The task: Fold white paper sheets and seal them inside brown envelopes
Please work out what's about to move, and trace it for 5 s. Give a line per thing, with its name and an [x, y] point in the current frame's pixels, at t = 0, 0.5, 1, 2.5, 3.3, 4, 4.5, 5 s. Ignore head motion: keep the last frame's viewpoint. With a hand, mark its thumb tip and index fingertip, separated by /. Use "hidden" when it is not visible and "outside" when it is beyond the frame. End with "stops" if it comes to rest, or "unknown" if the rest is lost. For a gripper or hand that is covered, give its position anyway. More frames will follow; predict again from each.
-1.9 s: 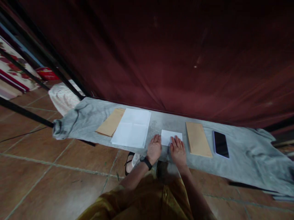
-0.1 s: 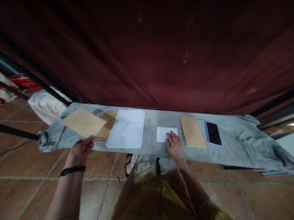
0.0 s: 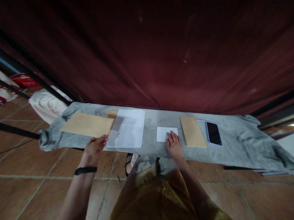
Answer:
brown envelope: [87, 125] [129, 133] [131, 135] stops
left hand: [107, 136]/[105, 138] [146, 141]/[142, 144] [155, 145]/[156, 148] [165, 142]/[165, 132] [166, 138]/[165, 129] [164, 144]/[161, 136] [164, 151]/[162, 141] [165, 152]/[161, 141]
right hand: [169, 141]/[168, 134] [169, 141]/[168, 134] [168, 141]/[168, 134] [172, 138]/[169, 132] [171, 138]/[171, 132] [176, 141]/[174, 132] [176, 141]/[173, 133] [170, 147]/[169, 140]

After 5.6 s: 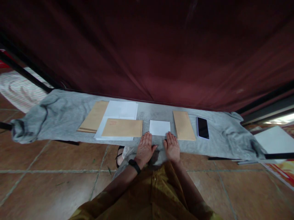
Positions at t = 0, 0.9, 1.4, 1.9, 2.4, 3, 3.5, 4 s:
left hand: [156, 146]/[151, 135] [153, 150]/[151, 138] [141, 143]/[139, 131] [136, 139]/[131, 130] [136, 139]/[132, 129] stops
right hand: [165, 142]/[167, 134] [166, 142]/[167, 134] [165, 142]/[164, 134] [143, 136]/[139, 132] [142, 134]/[141, 134] [141, 130]/[139, 132] [138, 130]/[136, 132] [141, 132]/[140, 133]

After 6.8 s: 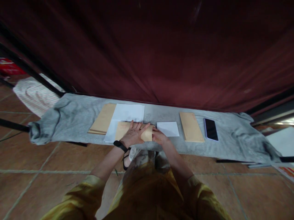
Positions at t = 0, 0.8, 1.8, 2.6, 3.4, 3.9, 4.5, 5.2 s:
brown envelope: [134, 131] [134, 131] [136, 131] [135, 131] [136, 132] [136, 132] [147, 133] [147, 134]
small folded white paper: [168, 129] [168, 129] [166, 128] [165, 131] [160, 132] [154, 131] [164, 131] hidden
left hand: [143, 142]/[149, 124] [143, 141]/[148, 124] [142, 139]/[146, 122] [143, 140]/[146, 122] [142, 140]/[147, 122] [143, 140]/[148, 122] [155, 142]/[160, 125] [154, 144]/[161, 127]

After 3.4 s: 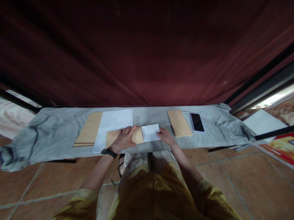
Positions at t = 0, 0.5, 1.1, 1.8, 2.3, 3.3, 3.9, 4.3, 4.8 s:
brown envelope: [125, 137] [126, 137] [137, 137] stops
small folded white paper: [151, 133] [145, 134] [155, 132] hidden hidden hidden hidden hidden hidden
left hand: [134, 144]/[136, 125] [134, 144]/[137, 125] [146, 144]/[149, 126] [145, 146]/[150, 128] [145, 146]/[149, 132] [145, 146]/[151, 138] [148, 147]/[152, 139] [148, 147]/[152, 138] unknown
right hand: [157, 134]/[155, 135] [150, 134]/[148, 134] [156, 136]/[154, 138] [155, 136]/[154, 138] [155, 137]/[154, 137] [156, 136]/[155, 136] [157, 137]/[155, 137] [157, 138]/[154, 138] [158, 141]/[154, 142]

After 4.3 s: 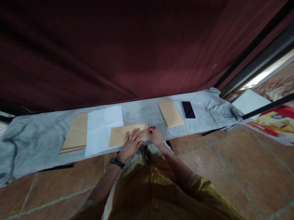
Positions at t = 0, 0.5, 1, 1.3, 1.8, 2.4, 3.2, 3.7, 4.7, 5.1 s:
brown envelope: [129, 134] [129, 135] [129, 135] [129, 135] [128, 135] [139, 120] [146, 121] [146, 120] [145, 119] [144, 118]
right hand: [149, 132]/[146, 132] [151, 135]/[147, 136] [150, 135]/[146, 135] [150, 134]/[147, 135] [144, 124]/[143, 124] [151, 124]/[155, 126] [158, 132]/[157, 131] [158, 131]/[156, 131] [155, 129]/[154, 130] [154, 129]/[154, 129]

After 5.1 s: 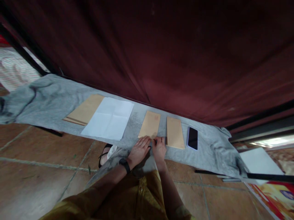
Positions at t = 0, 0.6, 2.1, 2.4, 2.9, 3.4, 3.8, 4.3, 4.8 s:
brown envelope: [150, 125] [150, 126] [150, 125] [150, 125] [150, 126] [150, 126] [151, 126] [153, 120] [151, 122]
left hand: [148, 147]/[152, 141] [144, 148]/[148, 139] [145, 150]/[148, 140] [140, 149]/[147, 139] [144, 151]/[146, 139] [145, 153]/[144, 139] [146, 151]/[144, 138] [147, 145]/[146, 133] [151, 145]/[151, 135]
right hand: [154, 140]/[154, 140] [146, 146]/[145, 139] [151, 149]/[150, 140] [143, 149]/[144, 139] [146, 149]/[147, 140] [150, 148]/[150, 140] [154, 140]/[157, 135] [153, 132]/[154, 133] [154, 133]/[155, 132]

